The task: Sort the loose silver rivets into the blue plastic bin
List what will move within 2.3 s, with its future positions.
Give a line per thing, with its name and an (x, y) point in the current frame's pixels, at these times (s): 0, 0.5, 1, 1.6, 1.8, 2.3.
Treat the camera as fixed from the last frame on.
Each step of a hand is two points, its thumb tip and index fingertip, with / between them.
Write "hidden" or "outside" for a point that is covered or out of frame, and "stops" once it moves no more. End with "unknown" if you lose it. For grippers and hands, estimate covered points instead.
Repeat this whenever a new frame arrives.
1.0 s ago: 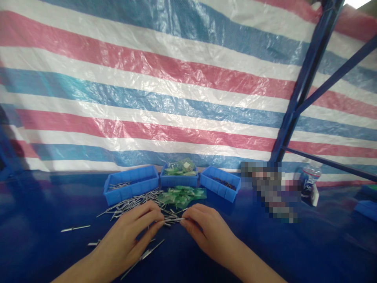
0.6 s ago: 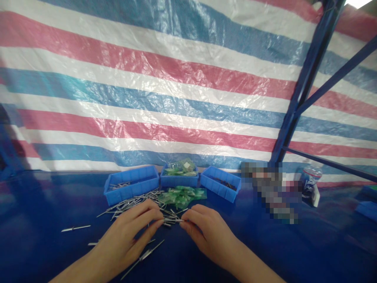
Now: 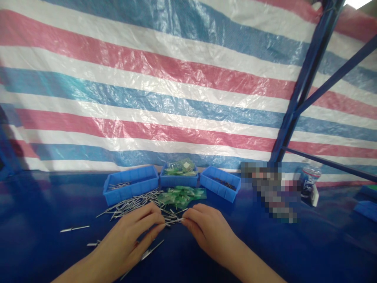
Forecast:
right hand: (182, 221)/(184, 225) (180, 226)/(182, 230) (179, 231)/(181, 233) (178, 232)/(181, 235) (181, 225)/(183, 230) (178, 232)/(181, 235)

